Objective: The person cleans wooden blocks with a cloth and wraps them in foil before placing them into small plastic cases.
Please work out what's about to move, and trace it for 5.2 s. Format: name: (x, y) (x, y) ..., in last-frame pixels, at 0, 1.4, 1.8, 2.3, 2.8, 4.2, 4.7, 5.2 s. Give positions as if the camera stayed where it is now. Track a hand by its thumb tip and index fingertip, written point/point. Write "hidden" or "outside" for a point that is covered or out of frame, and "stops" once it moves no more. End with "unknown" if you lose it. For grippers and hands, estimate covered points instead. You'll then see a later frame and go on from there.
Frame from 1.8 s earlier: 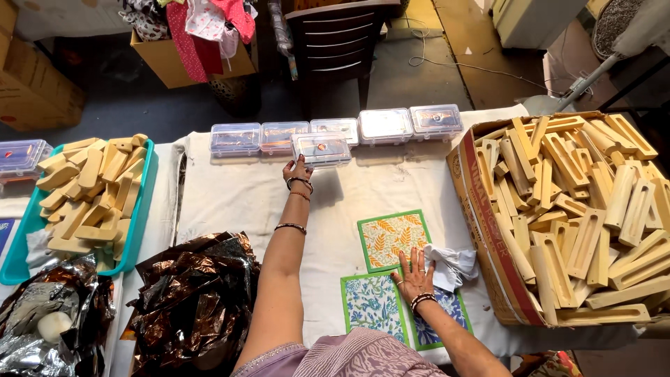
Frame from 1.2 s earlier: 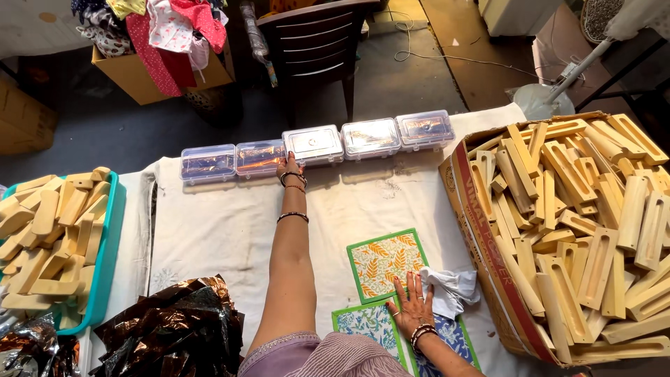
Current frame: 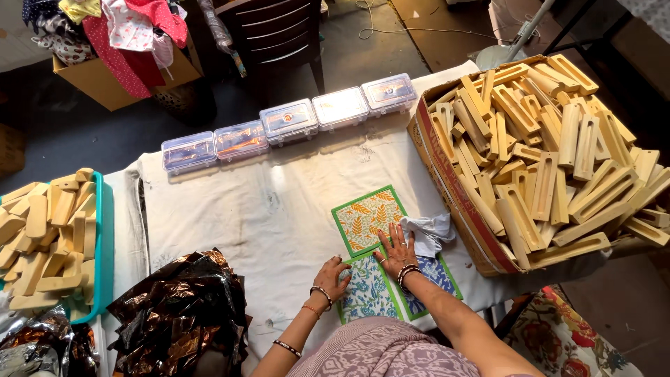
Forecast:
white wiping cloth: (429, 232) (429, 232) (429, 232) (429, 232) (429, 232) (372, 261) (370, 259) (355, 261)
grooved wooden block: hidden hidden (434, 145) (353, 264) (345, 256) (341, 246) stops
grooved wooden block: hidden hidden hidden hidden (452, 133) (374, 243) (371, 232) (363, 240)
left hand: (349, 277)/(349, 266) (362, 310)/(354, 286) (361, 270)/(354, 260) (342, 249)/(345, 249) (324, 247)/(330, 246) (369, 270)/(372, 267) (365, 255)/(365, 254) (345, 257)/(355, 259)
right hand: (375, 253)/(379, 230) (452, 157)/(460, 152) (449, 160)/(448, 156) (471, 145)/(478, 134) (465, 154)/(470, 155) (384, 286)/(376, 273) (380, 287)/(374, 274) (368, 278)/(368, 268)

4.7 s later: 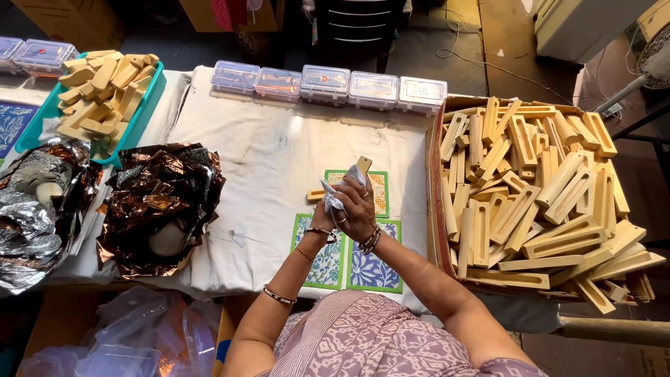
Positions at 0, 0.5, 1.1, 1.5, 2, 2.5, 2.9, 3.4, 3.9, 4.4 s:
white wiping cloth: (339, 195) (318, 188) (295, 180) (319, 164) (343, 169) (329, 162) (283, 176) (318, 157) (324, 139) (306, 153)
grooved wooden block: (353, 180) (337, 180) (308, 187) (298, 187) (295, 181) (297, 190) (315, 180) (302, 176) (293, 168) (303, 183)
left hand: (340, 196)/(342, 198) (321, 189)/(329, 195) (313, 216)/(316, 205) (309, 210)/(312, 188) (300, 192)/(312, 195) (308, 189)/(314, 203) (307, 192)/(316, 198) (311, 205)/(321, 194) (306, 185)/(317, 184) (317, 187)/(320, 195)
right hand: (331, 204)/(331, 193) (322, 188)/(326, 183) (294, 191)/(300, 182) (316, 165)/(323, 166) (341, 168)/(346, 173) (322, 172)/(329, 169) (279, 193)/(283, 182) (316, 165)/(324, 160) (327, 141)/(331, 141) (298, 169)/(304, 160)

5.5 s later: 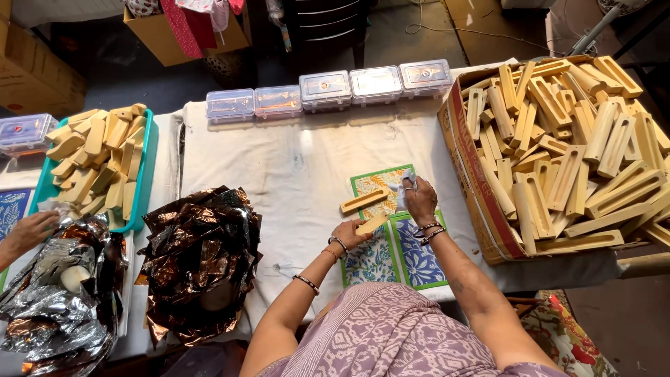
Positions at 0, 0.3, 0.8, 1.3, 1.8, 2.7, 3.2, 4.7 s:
white wiping cloth: (405, 191) (417, 202) (390, 195) (415, 166) (397, 180) (391, 186) (368, 206) (385, 162)
grooved wooden block: (363, 200) (368, 198) (376, 200) (381, 197) (376, 211) (373, 211) (382, 201) (370, 205)
left hand: (373, 234)/(365, 221) (354, 210)/(352, 196) (374, 202)/(372, 208) (363, 208)/(373, 208) (363, 210)/(375, 212) (366, 211)/(374, 217) (360, 210)/(367, 210) (362, 198)/(370, 210)
right hand: (404, 179)/(410, 182) (416, 193)/(417, 196) (389, 194)/(392, 188) (414, 157)/(416, 161) (394, 175)/(400, 179) (390, 177)/(397, 183) (358, 222)/(360, 211) (380, 167)/(387, 166)

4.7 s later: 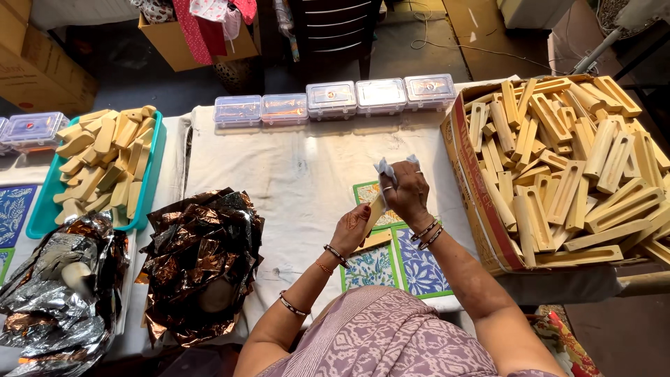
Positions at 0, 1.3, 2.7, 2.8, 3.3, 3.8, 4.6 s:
white wiping cloth: (389, 170) (408, 184) (422, 200) (425, 203) (430, 222) (364, 224) (388, 212)
grooved wooden block: (375, 210) (381, 196) (359, 202) (352, 205) (348, 210) stops
grooved wooden block: (372, 241) (372, 241) (372, 241) (372, 241) (373, 239) (373, 218) (381, 218)
left hand: (366, 204)/(373, 217) (366, 211)/(370, 217) (353, 206)/(356, 208) (346, 204)/(345, 205) (366, 246)/(361, 235) (361, 216)/(367, 222) (375, 222)/(380, 226)
right hand: (385, 174)/(391, 173) (394, 178)/(402, 173) (419, 187)/(423, 192) (418, 201)/(427, 206) (435, 220)/(438, 209) (363, 234)/(363, 221) (374, 222)/(377, 214)

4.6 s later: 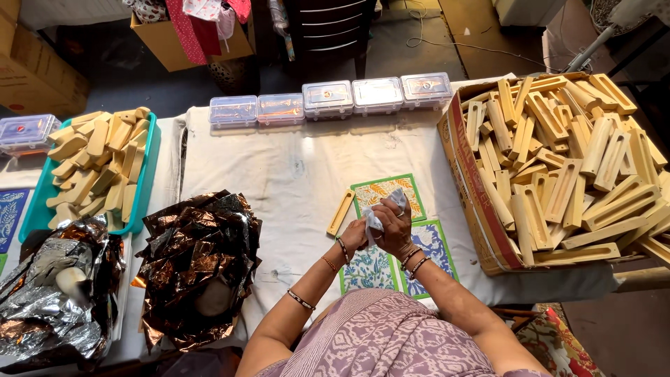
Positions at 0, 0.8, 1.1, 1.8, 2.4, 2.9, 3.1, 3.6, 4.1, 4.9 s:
white wiping cloth: (383, 212) (383, 180) (368, 191) (358, 205) (367, 198) (396, 161) (366, 202) (418, 185) (416, 195) (431, 199)
grooved wooden block: (340, 213) (340, 213) (340, 213) (340, 213) (340, 213) (340, 213) (340, 213) (340, 213) (340, 199) (361, 192)
grooved wooden block: (377, 217) (368, 222) (369, 194) (377, 189) (374, 183) (366, 198) (367, 204) (369, 215) (359, 227) (359, 227)
left hand: (370, 221)/(376, 225) (365, 208)/(371, 216) (358, 201)/(367, 196) (353, 203)/(363, 199) (358, 199)/(366, 196) (358, 198)/(368, 196) (358, 203)/(366, 197) (362, 213)/(361, 218) (339, 210)/(332, 203) (355, 205)/(351, 195)
right hand: (369, 222)/(372, 213) (379, 178)/(384, 176) (365, 193)/(371, 184) (352, 212)/(355, 202) (357, 209)/(360, 198) (394, 165)/(397, 160) (357, 212)/(358, 200) (419, 176)/(420, 179) (419, 184)/(419, 187) (427, 193)/(436, 195)

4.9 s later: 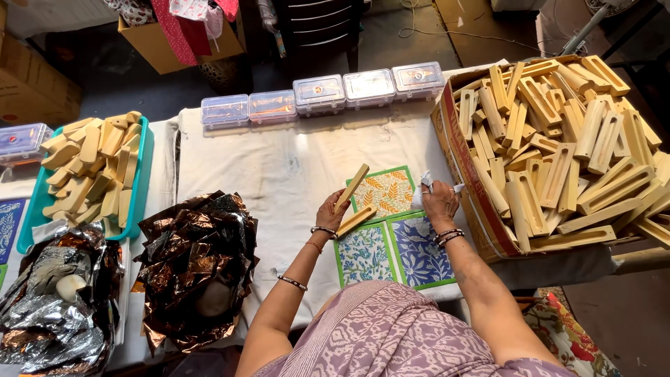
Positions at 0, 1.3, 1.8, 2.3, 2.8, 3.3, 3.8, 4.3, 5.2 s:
white wiping cloth: (426, 191) (438, 214) stops
grooved wooden block: (351, 186) (361, 184) (366, 195) (365, 220) (358, 228) (359, 223) (354, 229) (346, 232) (347, 236)
grooved wooden block: (356, 220) (367, 185) (373, 195) (371, 222) (357, 233) (359, 229) (358, 232) stops
copper foil sheet: hidden hidden hidden hidden hidden hidden hidden (189, 253) (316, 168)
left hand: (350, 200)/(346, 189) (350, 186)/(352, 176) (365, 203)/(363, 188) (378, 230)/(362, 216) (350, 238)/(351, 222) (344, 234)/(347, 219) (315, 219)/(308, 203) (203, 277)/(183, 253) (304, 185)/(303, 177)
right hand: (422, 184)/(431, 186) (365, 193)/(365, 186) (366, 206)/(368, 191) (371, 230)/(372, 215) (372, 238)/(370, 219) (382, 234)/(371, 220) (377, 237)/(372, 220) stops

